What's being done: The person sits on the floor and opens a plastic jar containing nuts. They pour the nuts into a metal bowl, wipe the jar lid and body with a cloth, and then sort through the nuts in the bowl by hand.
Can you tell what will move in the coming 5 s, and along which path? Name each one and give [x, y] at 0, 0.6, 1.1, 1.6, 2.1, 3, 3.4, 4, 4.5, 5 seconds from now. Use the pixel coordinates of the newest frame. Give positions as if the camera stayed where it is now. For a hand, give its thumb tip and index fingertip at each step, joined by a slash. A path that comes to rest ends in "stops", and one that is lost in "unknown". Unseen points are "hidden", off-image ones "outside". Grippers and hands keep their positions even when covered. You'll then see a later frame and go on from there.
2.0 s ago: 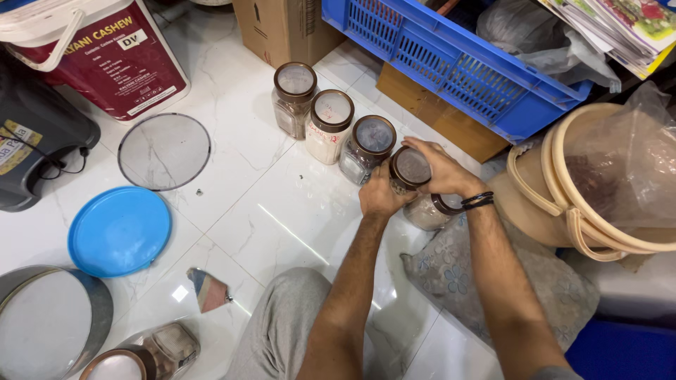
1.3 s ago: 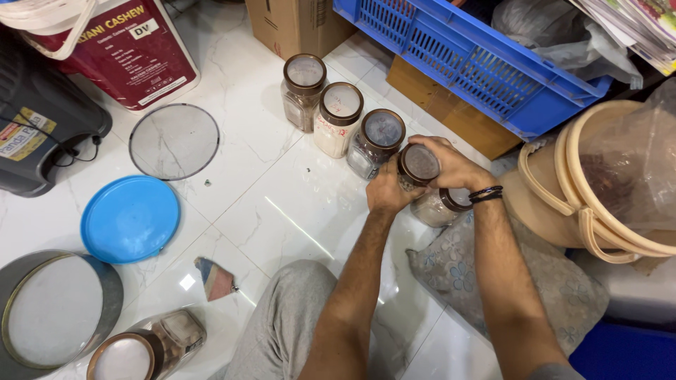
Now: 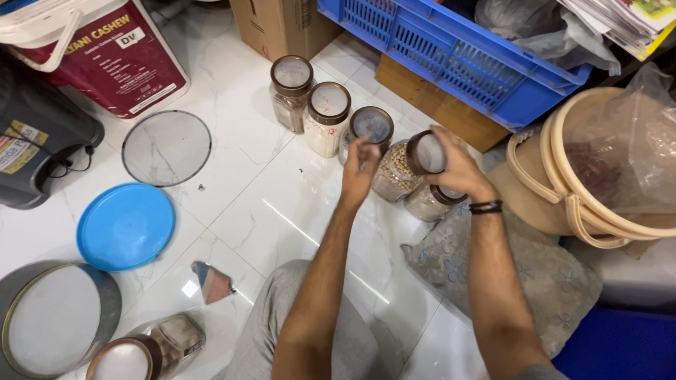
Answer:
brown-lidded jar of chickpeas: [408, 166] [403, 162] [403, 166] [399, 156] [396, 168] [334, 227] stops
clear plastic nut jar: [165, 346] [165, 346] [165, 346] [165, 346] [165, 346] [139, 363] [143, 366] [146, 356] [147, 360] [150, 355]
brown jar lid with clear top: [122, 362] [122, 362] [122, 362] [122, 362] [122, 362] outside outside outside outside outside
left hand: [377, 152]/[369, 137] [415, 187]/[385, 149] [417, 191]/[385, 154] [418, 182]/[386, 149] [358, 243]/[353, 218] outside/[86, 363] outside/[98, 359] outside/[98, 359] stops
right hand: [425, 181]/[431, 127] [412, 180]/[406, 129] [403, 148]/[438, 120] [405, 169]/[413, 121] [393, 143]/[421, 120] outside/[86, 349] [150, 376]/outside outside outside outside

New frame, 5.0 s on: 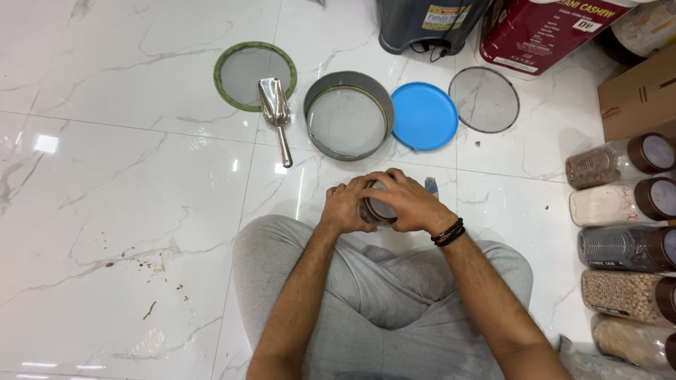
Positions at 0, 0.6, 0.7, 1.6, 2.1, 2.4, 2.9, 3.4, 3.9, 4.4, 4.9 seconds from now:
clear plastic nut jar: [373, 208] [374, 208] [377, 207] [378, 199] [384, 171] [396, 136] [380, 126] [387, 118] [391, 109] [396, 111] [383, 181]
brown jar lid with clear top: [382, 202] [381, 201] [389, 193] [460, 206] stops
left hand: [372, 233]/[369, 178] [373, 234]/[369, 177] [371, 233]/[368, 176] [373, 226]/[366, 172] [368, 191]/[343, 152] [358, 192]/[352, 172] [354, 192]/[348, 177] [353, 196]/[347, 181] [354, 198]/[346, 182] [352, 196]/[346, 180] [384, 207]/[357, 151]
right hand: [396, 226]/[362, 196] [385, 232]/[365, 180] [399, 221]/[371, 172] [445, 220]/[467, 180] [419, 177]/[396, 174] [411, 145]/[417, 140] [387, 131]/[419, 119] [383, 125]/[425, 98] [385, 127]/[432, 88] [398, 124]/[443, 96] [417, 186]/[382, 195]

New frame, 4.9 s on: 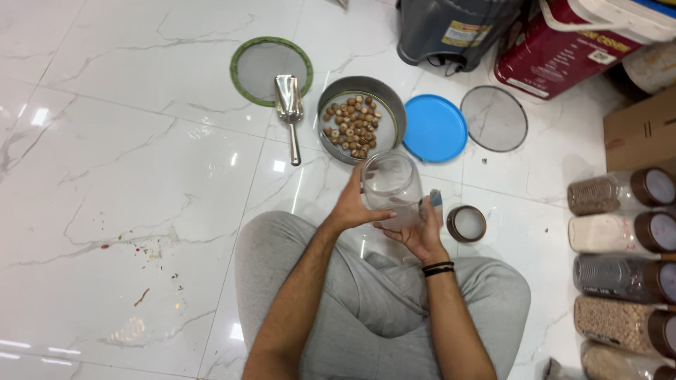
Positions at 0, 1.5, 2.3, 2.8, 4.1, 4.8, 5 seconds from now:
clear plastic nut jar: [393, 190] [374, 187] stops
brown jar lid with clear top: [466, 224] [466, 224] [433, 240] [430, 235] [387, 254] [396, 257] [407, 286]
small pink and blue cloth: [435, 203] [471, 215] [445, 220] [447, 229] [414, 244] [415, 246] [399, 245]
left hand: [394, 216]/[371, 158] [370, 250]/[361, 228] [407, 261]/[395, 230] [426, 257]/[417, 221] [369, 238]/[395, 232] [380, 246]/[399, 226] [390, 256]/[415, 246]
right hand: [428, 198]/[390, 204] [461, 233]/[475, 205] [443, 226]/[448, 208] [439, 233]/[438, 219] [377, 262]/[387, 226] [379, 272]/[396, 237] [400, 244]/[407, 208]

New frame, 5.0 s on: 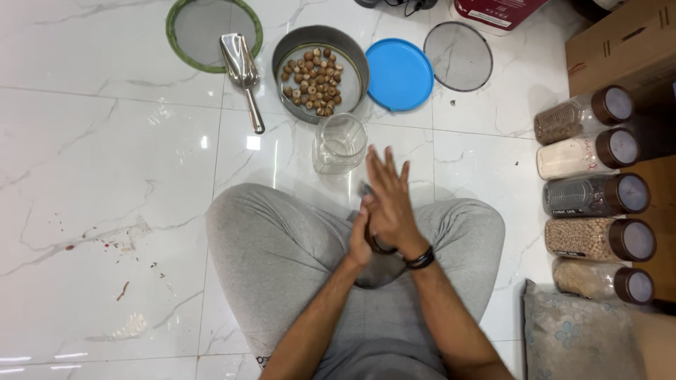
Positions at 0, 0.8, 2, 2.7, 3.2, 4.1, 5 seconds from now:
brown jar lid with clear top: [380, 234] [399, 240] [399, 234] [400, 234] [402, 234] [400, 220] [420, 198]
small pink and blue cloth: [365, 194] [408, 201] [418, 192] [413, 227] [415, 219] [401, 239] [392, 239]
left hand: [361, 209]/[386, 195] [379, 224]/[399, 212] [380, 221]/[401, 204] [371, 210]/[405, 203] [383, 209]/[407, 203] [373, 200]/[407, 201] [401, 193]/[421, 169]
right hand: [366, 194]/[369, 156] [420, 211]/[417, 168] [419, 216]/[429, 168] [451, 222]/[440, 187] [424, 234]/[414, 230] [406, 255]/[413, 226] [404, 230]/[404, 230]

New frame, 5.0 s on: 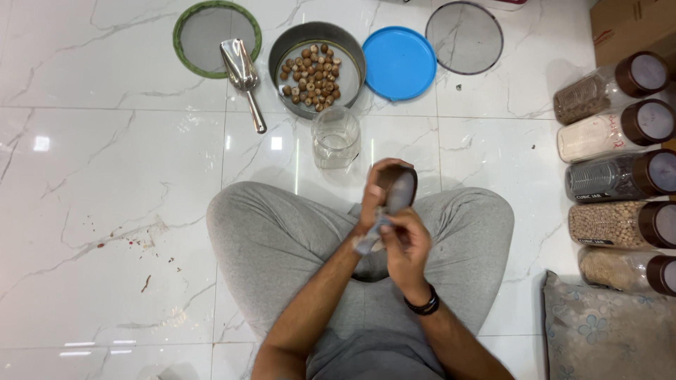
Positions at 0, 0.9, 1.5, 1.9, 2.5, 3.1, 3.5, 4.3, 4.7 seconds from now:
brown jar lid with clear top: [397, 189] [384, 147] [398, 151] [384, 165] [379, 179] [393, 181] [411, 183] [412, 198] [395, 191]
small pink and blue cloth: [372, 232] [412, 181] [399, 196] [422, 185] [396, 180] [598, 179] [638, 172] [569, 162] [406, 201]
left hand: [376, 185]/[399, 159] [367, 137]/[379, 118] [380, 141]/[391, 117] [364, 150]/[373, 132] [350, 162]/[379, 158] [366, 163]/[391, 160] [386, 164]/[412, 161] [389, 174]/[412, 172] [376, 172]/[407, 168]
right hand: [383, 222]/[383, 222] [417, 178]/[418, 175] [401, 194]/[403, 196] [435, 179]/[430, 175] [400, 210]/[409, 180] [608, 164]/[618, 161] [625, 178]/[644, 180] [590, 168]/[587, 167] [418, 203]/[406, 200]

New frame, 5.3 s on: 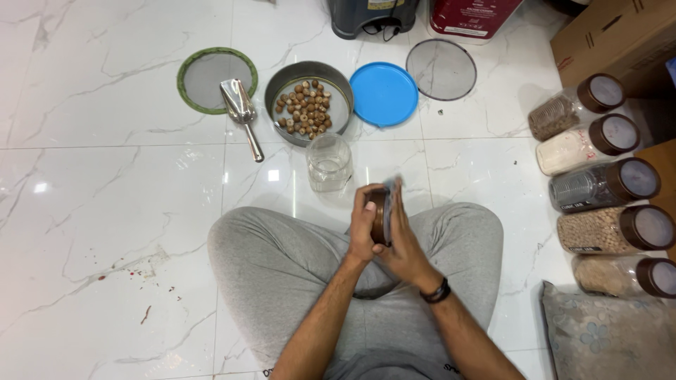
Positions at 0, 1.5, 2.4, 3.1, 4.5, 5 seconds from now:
brown jar lid with clear top: [379, 216] [376, 230] [387, 219] [383, 228] [396, 225] [395, 228]
small pink and blue cloth: [390, 206] [380, 223] [396, 201] [402, 216] [411, 192] [401, 212]
left hand: [368, 205]/[379, 186] [365, 215]/[373, 229] [359, 213]/[370, 226] [362, 208]/[369, 229] [388, 212]/[397, 225] [386, 220]/[396, 234]
right hand: [378, 249]/[398, 188] [387, 224]/[379, 208] [406, 213]/[397, 191] [411, 220]/[395, 199] [410, 225]/[392, 208] [397, 228]/[394, 207]

